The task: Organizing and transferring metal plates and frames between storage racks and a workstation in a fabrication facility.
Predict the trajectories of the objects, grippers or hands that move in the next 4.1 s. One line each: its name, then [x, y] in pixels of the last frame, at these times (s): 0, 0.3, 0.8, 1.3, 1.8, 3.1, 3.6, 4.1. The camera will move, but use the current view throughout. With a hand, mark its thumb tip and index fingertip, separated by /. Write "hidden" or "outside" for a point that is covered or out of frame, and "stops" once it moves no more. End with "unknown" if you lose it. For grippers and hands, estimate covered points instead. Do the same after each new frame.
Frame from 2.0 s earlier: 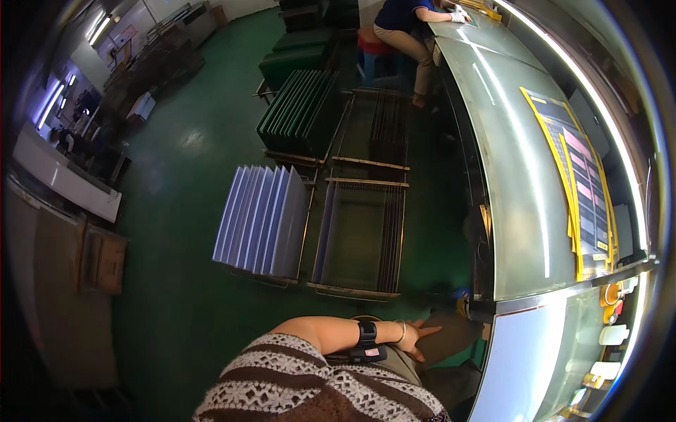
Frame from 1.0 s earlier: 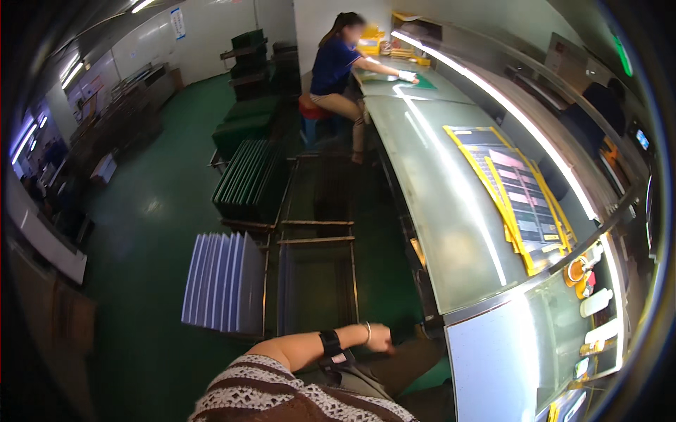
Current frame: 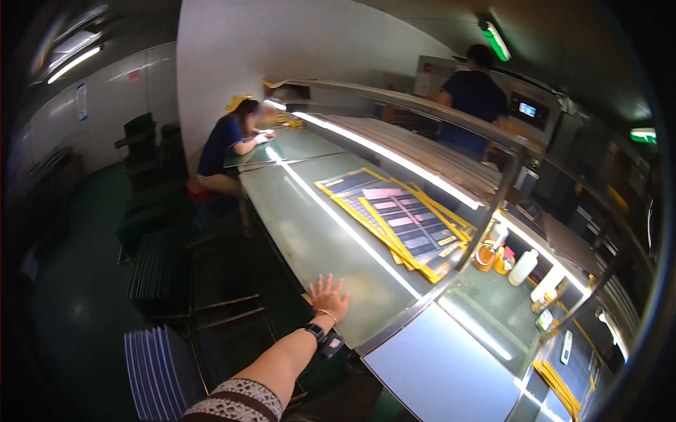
right hand: outside outside outside outside outside [505, 407]/[504, 391] [437, 412]/[422, 391] [441, 330]/[432, 317]

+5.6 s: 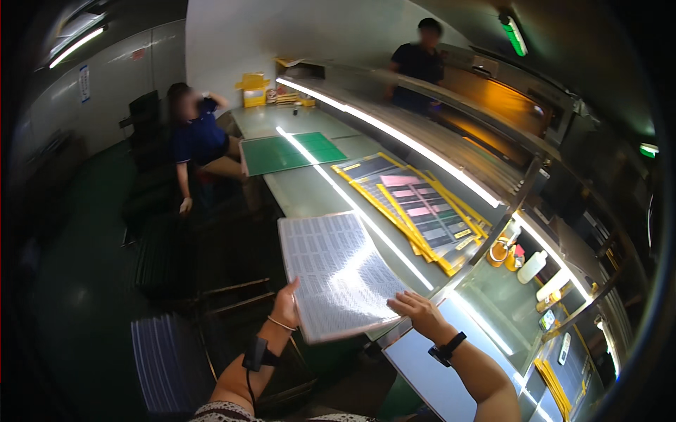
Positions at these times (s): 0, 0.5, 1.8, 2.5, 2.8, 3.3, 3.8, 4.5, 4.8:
pale blue copper-edged plate: [340, 276] [333, 276] [331, 277] [360, 273] stops
clear film with fine gray pattern: [340, 276] [334, 275] [337, 275] [452, 264] [450, 356] [454, 381] stops
left hand: [291, 276]/[314, 275] [305, 305]/[319, 302] [304, 301]/[328, 298] [305, 280]/[293, 275] [375, 292]/[380, 305] [420, 300]/[418, 303] [423, 296]/[422, 299] [418, 300]/[416, 303] [419, 301]/[417, 305]
right hand: [409, 310]/[393, 301] [330, 358]/[330, 341] [347, 346]/[349, 341] [532, 329]/[530, 325] [492, 421]/[496, 415] outside stops

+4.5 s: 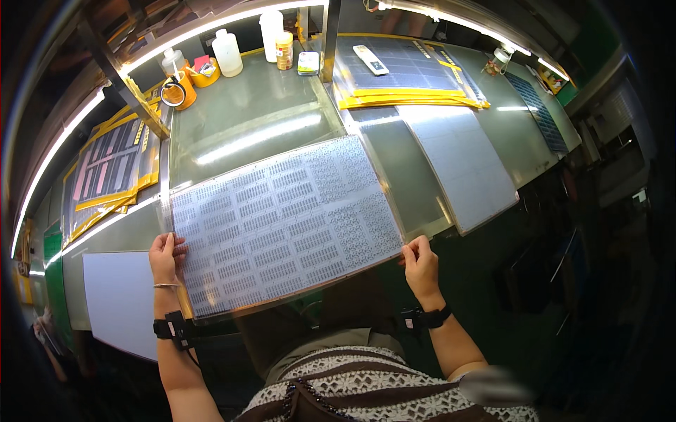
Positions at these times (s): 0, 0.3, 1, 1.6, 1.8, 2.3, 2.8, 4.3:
pale blue copper-edged plate: [287, 228] [287, 228] [287, 228] [287, 228] [287, 228] [287, 228] [287, 228] [287, 249]
clear film with fine gray pattern: [287, 228] [288, 228] [285, 228] [299, 234] [299, 233] [301, 234] [298, 235] [293, 236]
left hand: [169, 234]/[174, 236] [171, 233]/[176, 236] [172, 234]/[176, 238] [196, 219]/[184, 211] [198, 218]/[188, 204] [198, 224]/[191, 206] [200, 221]/[188, 207] [220, 316]/[226, 323]
right hand: [406, 246]/[410, 250] [407, 244]/[410, 249] [408, 244]/[413, 248] [430, 245]/[434, 246] [430, 245]/[434, 246] [431, 247]/[434, 238] [384, 161]/[372, 143] [419, 225]/[408, 220]

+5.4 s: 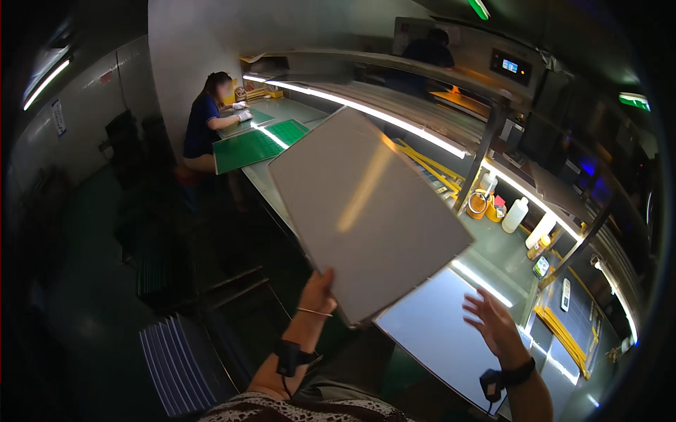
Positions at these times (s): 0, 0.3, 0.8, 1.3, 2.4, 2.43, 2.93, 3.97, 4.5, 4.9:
pale blue copper-edged plate: [367, 214] [385, 167] [313, 248] [317, 247] [239, 325] [242, 326] [254, 322] [259, 317] stops
clear film with black block pattern: hidden hidden [313, 248] [310, 241] [446, 323] [446, 324] [458, 334] [461, 341] [461, 341] [444, 340]
left hand: [329, 268]/[333, 258] [330, 238]/[338, 233] [274, 279]/[299, 267] [301, 276]/[305, 271] [255, 354]/[248, 347] [259, 353]/[251, 346] [268, 351]/[261, 344] [272, 344]/[264, 335] [274, 344]/[265, 335] [284, 332]/[260, 324]
right hand: [493, 299]/[480, 292] [474, 229]/[464, 222] [325, 327]/[318, 314] [343, 286]/[341, 282] [542, 347]/[541, 337] [540, 355]/[539, 346] [521, 393]/[521, 380] [523, 390]/[526, 382] [522, 393]/[526, 383] [518, 395]/[521, 389]

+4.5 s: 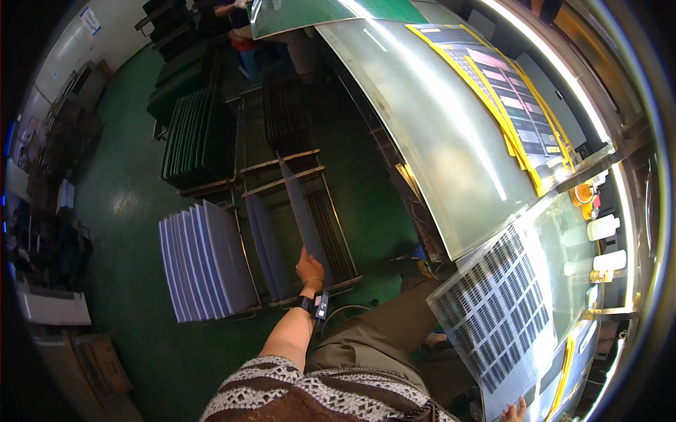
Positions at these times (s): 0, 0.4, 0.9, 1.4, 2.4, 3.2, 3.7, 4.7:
clear film with black block pattern: [499, 320] [488, 314] [489, 315] [486, 320] [510, 337] [509, 334] [506, 327] [501, 329]
left hand: [312, 255]/[304, 242] [327, 243]/[300, 228] [311, 252]/[303, 250] [354, 245]/[344, 258] [446, 269]/[449, 265] [443, 267]/[444, 263] [439, 280]/[447, 272] [491, 266]/[506, 248]
right hand: [513, 408]/[520, 399] [511, 412]/[515, 405] [506, 418]/[512, 410] [499, 419]/[499, 417] [478, 417]/[475, 420] [480, 418]/[478, 421] [478, 421]/outside [532, 365]/[542, 357]

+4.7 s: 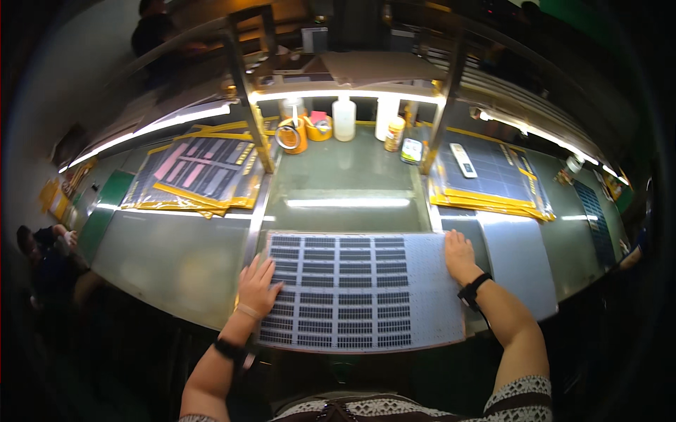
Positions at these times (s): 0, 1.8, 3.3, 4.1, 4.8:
pale blue copper-edged plate: [359, 292] outside [187, 270] stops
clear film with black block pattern: [359, 292] outside [186, 270] stops
pale blue copper-edged plate: hidden hidden [209, 413] [192, 414] [147, 388]
left hand: [278, 287]/[271, 266] [231, 300]/[237, 281] [242, 415]/[246, 418] outside outside
right hand: [448, 248]/[446, 234] [417, 72]/[408, 63] [255, 272]/[232, 275] [291, 300]/[272, 280] [218, 393]/[217, 384]

